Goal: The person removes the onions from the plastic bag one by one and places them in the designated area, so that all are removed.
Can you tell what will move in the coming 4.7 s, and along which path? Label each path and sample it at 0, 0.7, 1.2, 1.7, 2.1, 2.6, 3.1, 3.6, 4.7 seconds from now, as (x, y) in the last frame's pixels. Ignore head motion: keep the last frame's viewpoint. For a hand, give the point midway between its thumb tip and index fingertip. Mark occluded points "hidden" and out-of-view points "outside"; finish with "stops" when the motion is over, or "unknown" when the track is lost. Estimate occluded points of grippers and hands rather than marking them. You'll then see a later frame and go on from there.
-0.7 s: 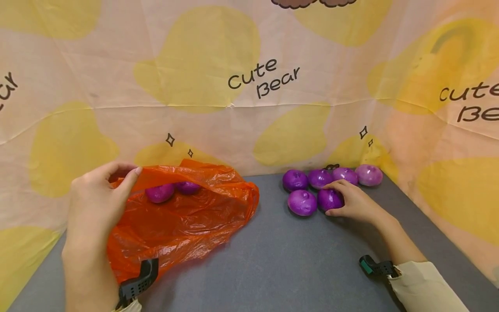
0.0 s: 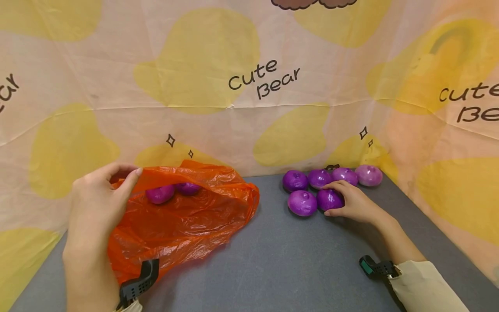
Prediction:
purple onion: (187, 186) (187, 186) (187, 186) (187, 186) (187, 186) (187, 186) (187, 186) (182, 188) (183, 202)
right hand: (321, 201) (324, 196) (315, 192) (290, 210) (248, 220) (196, 229) (178, 208) (175, 196) (175, 204)

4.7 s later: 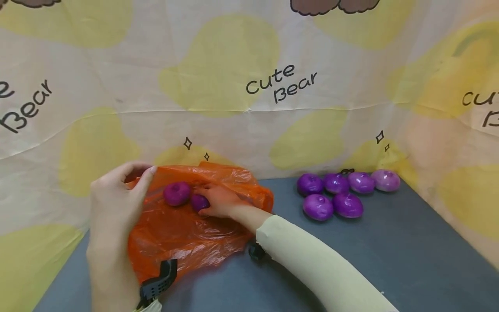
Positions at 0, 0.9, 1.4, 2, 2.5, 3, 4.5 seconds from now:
purple onion: (201, 202) (213, 235) (231, 235) (328, 218) (388, 189) (393, 181) (377, 205)
left hand: (150, 168) (153, 170) (155, 169) (160, 171) (164, 171) (161, 172) (159, 173)
right hand: (192, 204) (203, 236) (223, 239) (318, 225) (380, 197) (383, 185) (368, 204)

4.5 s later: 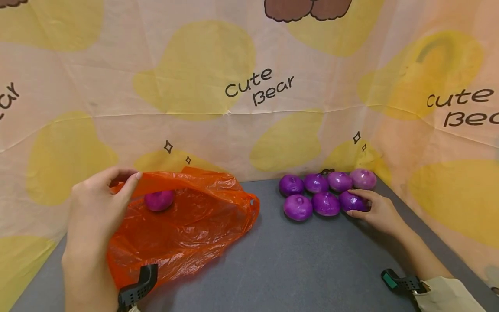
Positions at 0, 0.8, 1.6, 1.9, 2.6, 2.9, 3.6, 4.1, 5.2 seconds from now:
right hand: (346, 202) (347, 201) (340, 193) (321, 198) (228, 221) (190, 219) (148, 216) (149, 206) (146, 210)

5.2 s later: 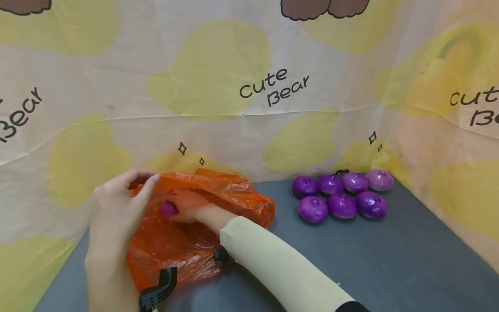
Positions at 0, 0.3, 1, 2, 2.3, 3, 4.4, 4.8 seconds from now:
purple onion: (171, 209) (174, 214) (187, 232) (267, 251) (326, 222) (367, 189) (402, 184) (404, 194)
right hand: (161, 210) (166, 216) (180, 233) (255, 251) (313, 220) (358, 188) (393, 183) (395, 193)

